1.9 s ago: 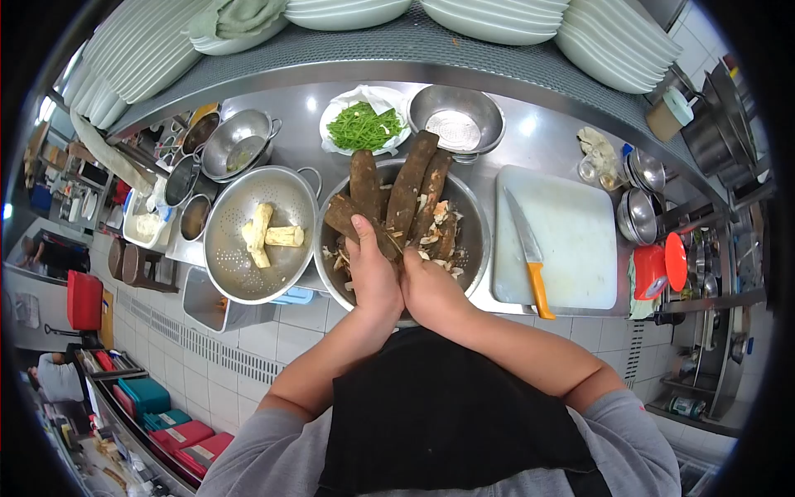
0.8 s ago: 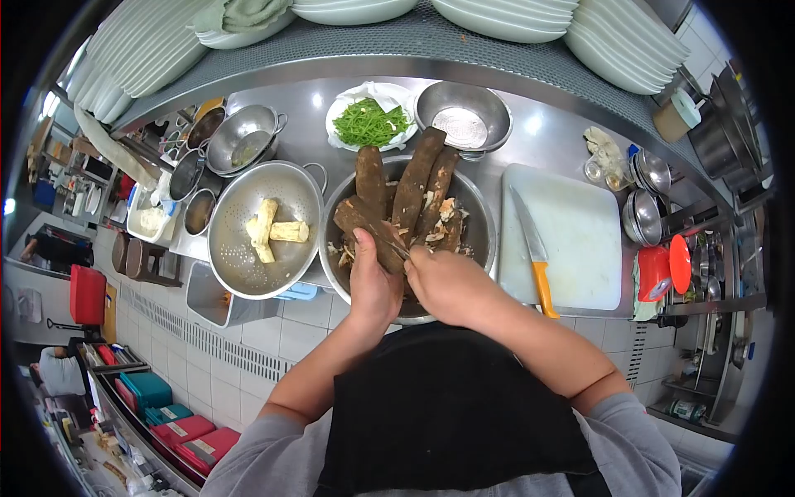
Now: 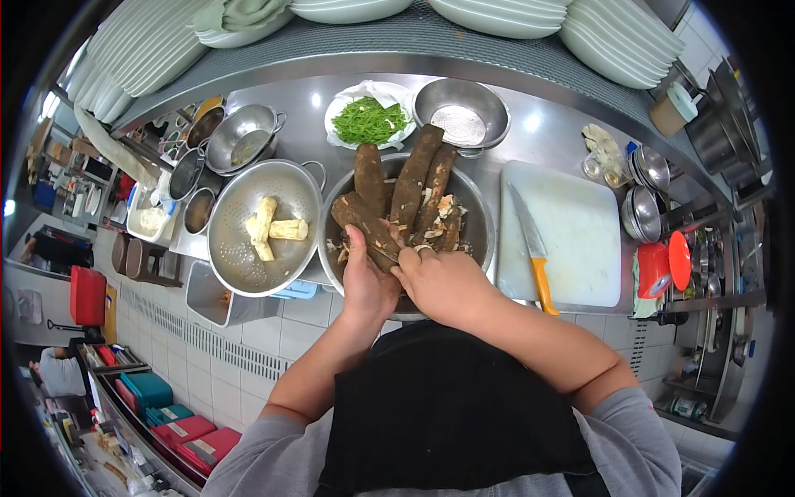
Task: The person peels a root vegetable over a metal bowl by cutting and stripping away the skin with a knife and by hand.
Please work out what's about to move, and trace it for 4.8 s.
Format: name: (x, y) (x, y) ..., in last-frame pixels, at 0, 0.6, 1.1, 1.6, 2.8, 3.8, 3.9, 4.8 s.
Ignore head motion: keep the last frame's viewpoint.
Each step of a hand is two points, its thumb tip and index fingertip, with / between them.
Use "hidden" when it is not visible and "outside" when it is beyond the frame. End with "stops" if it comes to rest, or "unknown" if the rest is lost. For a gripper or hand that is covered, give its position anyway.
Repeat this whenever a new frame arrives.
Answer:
short brown cassava piece: (366, 230) (359, 229) (367, 236) (372, 239) (361, 231) (361, 222) (362, 222) (366, 211)
small black-handled knife: (394, 261) (406, 265) (404, 265) (408, 264) (387, 253) hidden hidden (412, 238)
left hand: (342, 227)/(385, 226) (330, 228)/(373, 216) (340, 238)/(384, 228) (349, 239)/(389, 231) (337, 230)/(376, 221) (368, 210)/(372, 200) (370, 211)/(371, 202) (343, 205)/(374, 197)
right hand: (402, 271)/(418, 267) (415, 280)/(430, 282) (412, 282)/(425, 282) (409, 280)/(422, 279) (391, 268)/(410, 268) (406, 263)/(399, 210) (406, 265)/(401, 215) (425, 264)/(426, 254)

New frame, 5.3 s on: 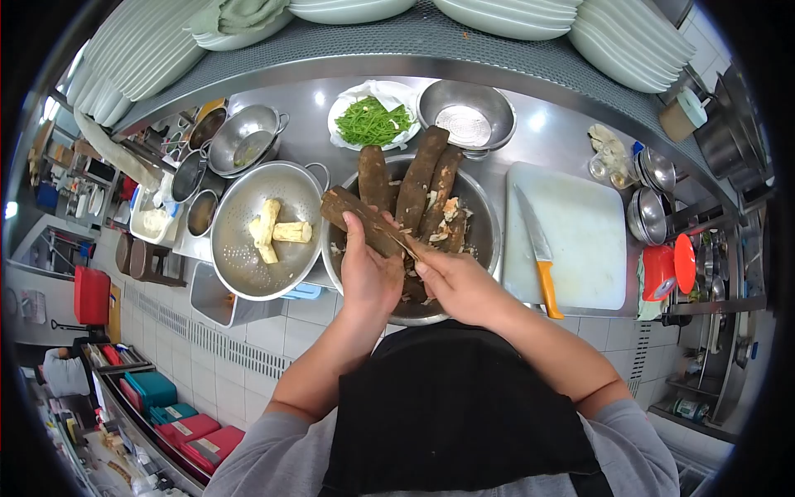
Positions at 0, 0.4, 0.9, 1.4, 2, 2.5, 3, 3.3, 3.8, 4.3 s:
short brown cassava piece: (365, 222) (365, 222) (389, 248) (386, 260) (407, 273) (400, 271) (421, 279) stops
small black-handled knife: (409, 251) (409, 250) (450, 274) (441, 258) (452, 259) (450, 259) (451, 263) stops
left hand: (339, 215)/(373, 211) (337, 215)/(373, 209) (406, 257)/(396, 237) (406, 273)/(371, 252) (427, 283)/(392, 258) (419, 283)/(383, 261) (429, 295)/(402, 269) stops
right hand: (419, 266)/(407, 234) (429, 276)/(417, 225) (446, 283)/(436, 274) (444, 265)/(439, 268) (447, 260)/(439, 265) (445, 270)/(434, 270) (445, 269)/(447, 275) stops

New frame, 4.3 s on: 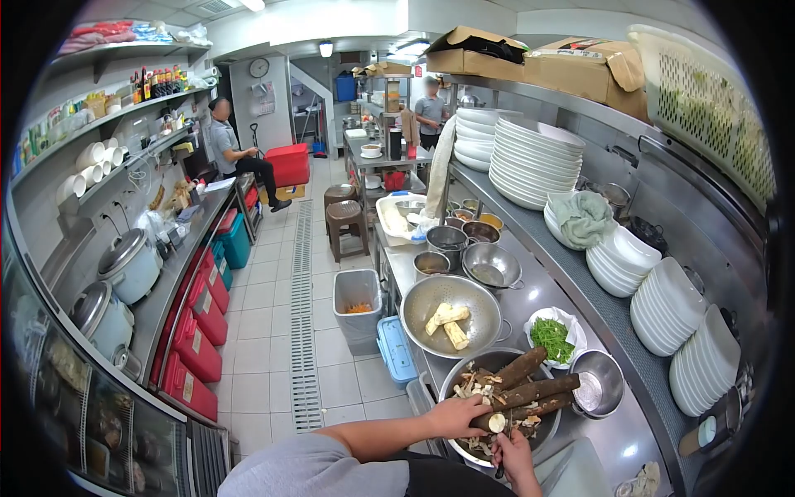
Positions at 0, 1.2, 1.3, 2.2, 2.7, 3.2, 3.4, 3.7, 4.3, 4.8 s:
short brown cassava piece: (489, 422) (490, 420) (490, 420) (498, 428) (539, 400) (525, 388) (518, 390) (512, 388) (516, 384) (520, 382)
small black-handled knife: (507, 437) (505, 441) (504, 441) (520, 436) (531, 430) (544, 423) (537, 418) (530, 414) (529, 406) (530, 393)
left hand: (481, 433)/(487, 409) (483, 432)/(487, 408) (483, 432)/(488, 408) (483, 435)/(504, 415) (530, 406)/(532, 399) (522, 384)/(533, 384) (518, 380)/(531, 383) (513, 372)/(525, 381) (513, 366)/(527, 372) (523, 362)/(527, 368)
right hand: (499, 434)/(498, 437) (500, 432)/(496, 437) (500, 432)/(496, 437) (508, 427)/(510, 428) (532, 419)/(546, 402) (545, 434)/(548, 417) (536, 439)/(541, 420) (532, 439)/(536, 417) (525, 433)/(529, 406) (529, 419)/(535, 396)

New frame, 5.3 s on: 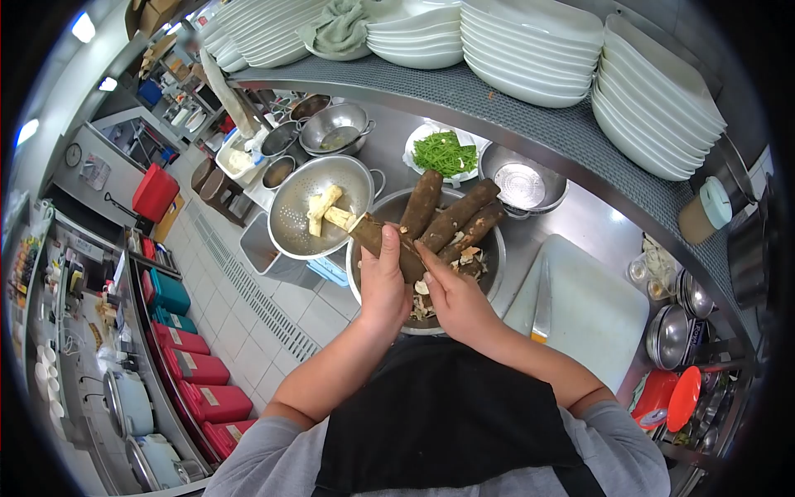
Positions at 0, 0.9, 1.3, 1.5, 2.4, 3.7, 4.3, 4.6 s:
short brown cassava piece: (390, 248) (397, 258) (400, 257) (404, 262) (405, 270) stops
small black-handled knife: (409, 245) (419, 260) (414, 248) (413, 248) (415, 254) hidden hidden hidden
left hand: (379, 229)/(395, 228) (377, 235)/(406, 237) (381, 236)/(410, 234) (388, 240)/(415, 238) (388, 244)/(418, 243) (379, 243)/(412, 235) (384, 244)/(413, 233) (388, 244)/(418, 237)
right hand: (427, 280)/(420, 248) (438, 289)/(422, 271) (430, 286)/(423, 251) (429, 278)/(425, 246) (427, 277)/(419, 250) (442, 264)/(443, 228) (424, 274)/(418, 230) (423, 270)/(417, 234)

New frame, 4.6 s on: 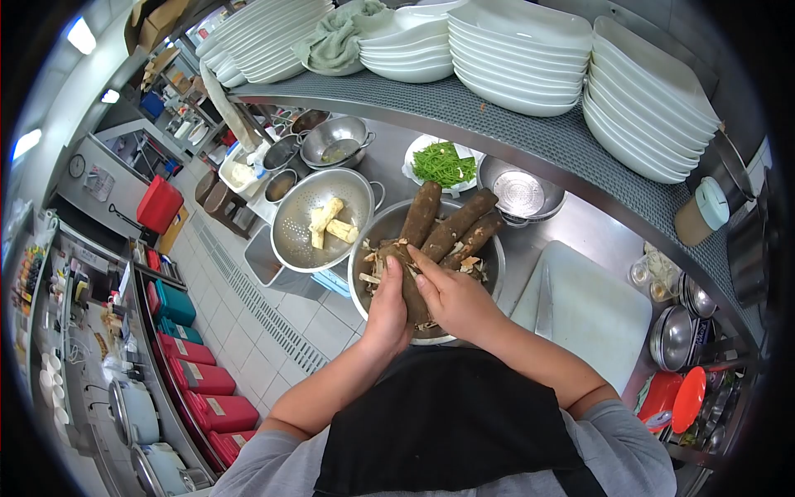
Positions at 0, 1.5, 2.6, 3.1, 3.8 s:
small black-handled knife: hidden hidden (434, 293) (407, 255) (415, 254)
left hand: (386, 257)/(415, 249) (394, 263)/(403, 254) (393, 264)/(402, 250) (392, 267)/(401, 247) (409, 275)/(402, 249)
right hand: (420, 281)/(414, 246) (416, 286)/(417, 281) (416, 261)/(408, 252) (421, 273)/(416, 251) (419, 261)/(410, 251)

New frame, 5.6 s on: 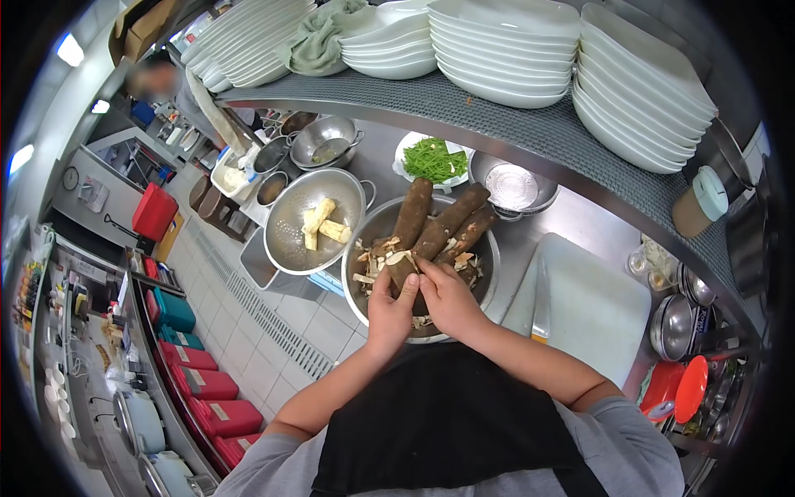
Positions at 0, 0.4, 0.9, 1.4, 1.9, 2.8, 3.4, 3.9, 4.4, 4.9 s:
short brown cassava piece: (407, 281) (409, 286) (408, 281) (392, 270) (389, 269) (395, 277) (402, 278) stops
small black-handled knife: (447, 302) (458, 296) (430, 267) (430, 274) (424, 272) (443, 299) (430, 280) (445, 292) (424, 281) (428, 281)
left hand: (412, 273)/(408, 259) (406, 274)/(412, 265) (398, 273)/(402, 259) (372, 259)/(388, 244) (364, 260)/(384, 246) (373, 264)/(392, 250) (386, 266)/(401, 252) (383, 268)/(398, 255) (384, 268)/(398, 253) (390, 273)/(403, 261)
right hand: (423, 277)/(419, 259) (427, 269)/(415, 269) (433, 273)/(426, 265) (446, 301)/(438, 269) (442, 306)/(431, 272) (442, 295)/(424, 284) (436, 297)/(428, 274) (441, 286)/(428, 293) (436, 297)/(426, 271) (430, 284)/(429, 286)

